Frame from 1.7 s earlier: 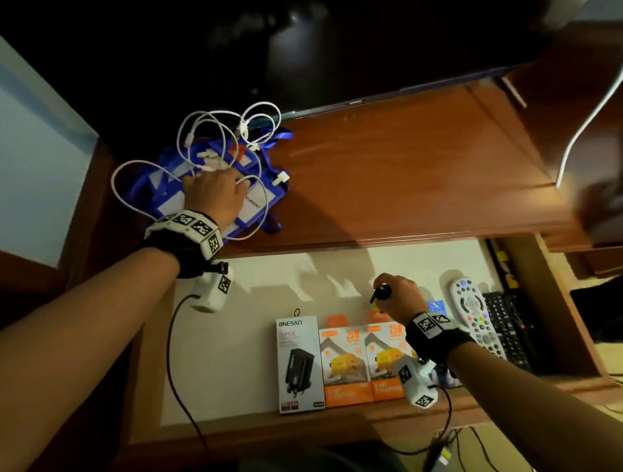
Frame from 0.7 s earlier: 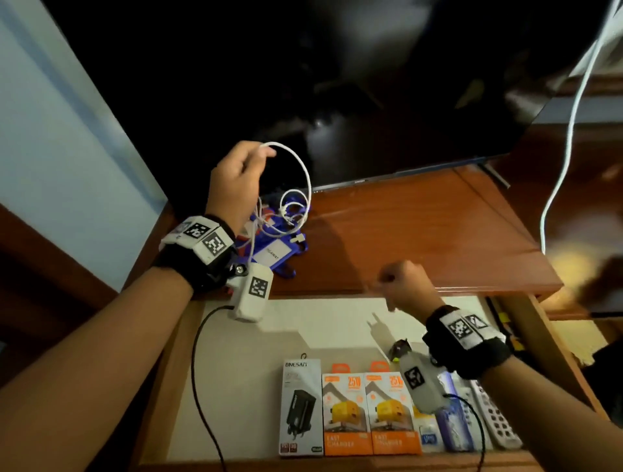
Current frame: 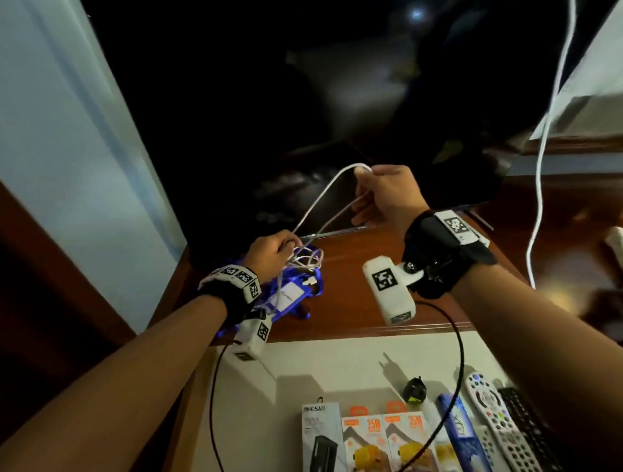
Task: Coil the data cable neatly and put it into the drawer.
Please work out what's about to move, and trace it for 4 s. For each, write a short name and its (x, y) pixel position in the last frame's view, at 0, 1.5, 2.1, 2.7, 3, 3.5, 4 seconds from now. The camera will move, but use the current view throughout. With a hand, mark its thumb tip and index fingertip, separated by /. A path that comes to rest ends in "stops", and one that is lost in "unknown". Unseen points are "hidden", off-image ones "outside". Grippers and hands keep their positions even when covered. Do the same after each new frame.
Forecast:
white data cable: (336, 178) (344, 296) (330, 337) (289, 341) (287, 354) (302, 348) (300, 353)
left hand: (292, 243)/(300, 248) (321, 232)/(329, 243) (223, 297)/(222, 310) (284, 338)/(297, 353) (279, 347)/(282, 368) (282, 347)/(282, 371) (281, 345)/(279, 366)
right hand: (359, 168)/(359, 192) (361, 330)/(350, 268) (350, 351)/(358, 358) (291, 348)/(296, 356) (283, 351)/(284, 362) (309, 335)/(305, 350) (309, 345)/(299, 354)

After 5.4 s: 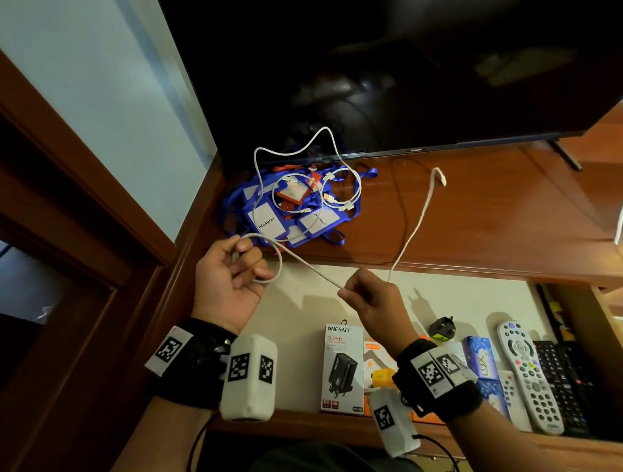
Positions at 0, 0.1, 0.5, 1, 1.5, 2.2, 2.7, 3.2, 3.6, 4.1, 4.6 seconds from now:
white data cable: (287, 253) (286, 254) (306, 262) (333, 291) (287, 232) (315, 261) (332, 273) (322, 274) (274, 249) (306, 258) (337, 303)
left hand: (240, 235)/(240, 249) (241, 231)/(247, 243) (297, 247)/(311, 272) (316, 254)/(313, 282) (257, 220)/(264, 231) (307, 247)/(320, 264) (318, 249)/(312, 272) (304, 251)/(303, 270) (246, 231)/(251, 242) (303, 254)/(316, 264) (325, 270)/(339, 293)
right hand: (338, 290)/(349, 297) (328, 296)/(338, 302) (310, 284)/(314, 293) (320, 265)/(326, 276) (354, 266)/(357, 269) (323, 263)/(331, 265) (326, 263)/(330, 274) (332, 273)/(338, 277) (350, 285)/(356, 291) (317, 293)/(318, 303) (333, 271)/(344, 267)

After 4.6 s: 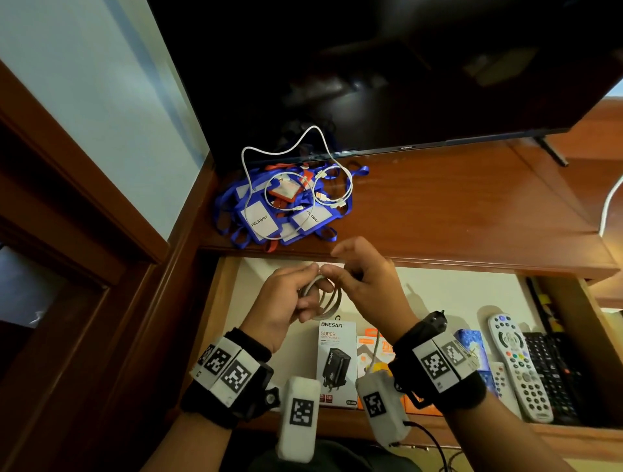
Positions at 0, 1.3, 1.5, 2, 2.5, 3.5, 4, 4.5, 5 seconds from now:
white data cable: (327, 295) (310, 275) (295, 258) (301, 265) (302, 272) (312, 284) (321, 290) (314, 286) (308, 275)
left hand: (315, 263)/(329, 285) (288, 245)/(294, 269) (271, 240)/(285, 252) (281, 249)/(290, 260) (281, 258)/(298, 268) (306, 283)/(307, 273) (314, 289)/(311, 277) (312, 285)/(314, 281) (300, 273)/(297, 266)
right hand: (323, 264)/(334, 260) (348, 274)/(346, 278) (344, 278)/(345, 282) (327, 268)/(318, 261) (309, 271)/(311, 282) (328, 283)/(319, 282) (334, 292)/(327, 294) (325, 285)/(324, 285) (339, 286)/(342, 295)

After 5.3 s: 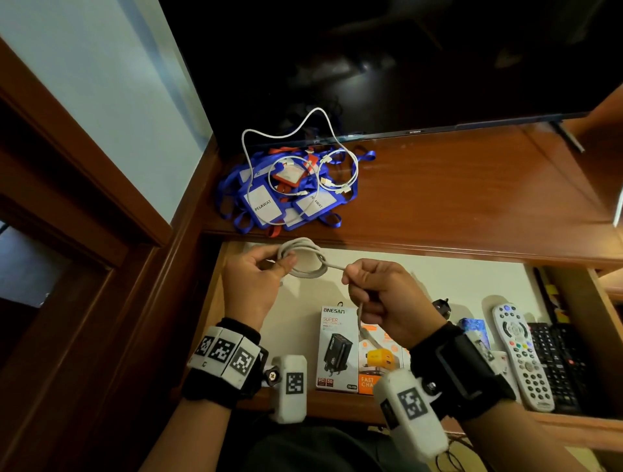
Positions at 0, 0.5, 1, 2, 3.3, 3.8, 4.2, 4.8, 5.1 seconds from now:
white data cable: (303, 258) (319, 262) (323, 265) (335, 259) hidden hidden (225, 360) stops
white data cable: (316, 156) (316, 156) (316, 156) (316, 156) (305, 170) (285, 114) (256, 63) outside outside
left hand: (296, 254)/(291, 244) (314, 264)/(313, 267) (314, 265)/(316, 263) (314, 253)/(334, 257) (240, 332)/(237, 332) unknown
right hand: (347, 271)/(346, 284) (339, 269)/(333, 276) (331, 279)/(324, 279) (347, 266)/(337, 273) (337, 177)/(347, 173) (345, 113)/(351, 119) (360, 61)/(370, 73) (462, 100)/(471, 110) (461, 150)/(464, 154)

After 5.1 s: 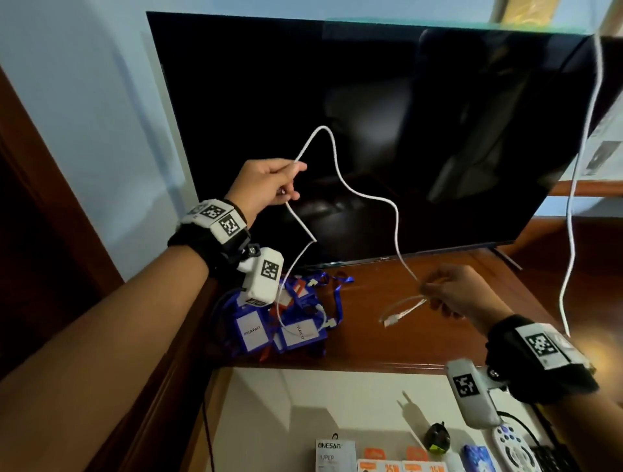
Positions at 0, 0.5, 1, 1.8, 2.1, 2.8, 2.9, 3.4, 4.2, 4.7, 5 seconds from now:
white data cable: (343, 181) (379, 262) (396, 230) (386, 245) (351, 261) (330, 270) (322, 277) (338, 314) (307, 312) (259, 277) (251, 285)
left hand: (295, 165)/(306, 165) (369, 214)/(371, 221) (329, 267)/(335, 285) (287, 274)/(294, 295) (343, 258)/(347, 282) (272, 250)/(279, 269) (287, 257)/(303, 273) (337, 302)/(347, 326) (273, 297)/(269, 313) (203, 269)/(213, 273) (200, 264)/(221, 269)
right hand: (418, 285)/(421, 289) (361, 235)/(361, 211) (426, 240)/(430, 217) (433, 265)/(429, 245) (335, 298)/(338, 268) (365, 315)/(379, 320) (344, 340)/(357, 349) (350, 296)/(357, 300) (345, 344)/(354, 347) (342, 323)/(345, 329) (305, 354)/(312, 358)

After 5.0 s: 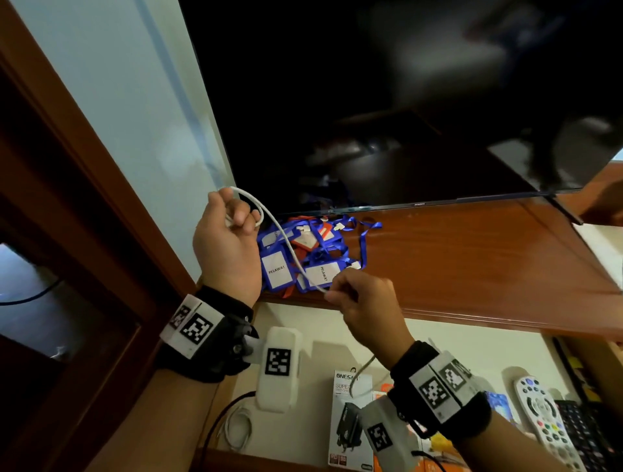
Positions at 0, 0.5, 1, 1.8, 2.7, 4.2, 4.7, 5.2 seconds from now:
white data cable: (271, 219) (320, 270) (335, 270) (312, 232) (306, 241) (254, 293) (316, 331) (343, 307)
left hand: (216, 193)/(237, 198) (306, 248)/(325, 268) (311, 256)/(323, 281) (286, 220)/(304, 230) (312, 238)/(321, 248) (241, 252)/(258, 276) (309, 304)/(328, 330) (329, 281)/(341, 309)
right hand: (326, 292)/(333, 297) (339, 262)/(341, 281) (365, 249)/(365, 266) (331, 296)/(339, 319) (324, 299)/(330, 318) (272, 343)/(279, 351) (324, 304)/(325, 313) (368, 309)/(374, 315)

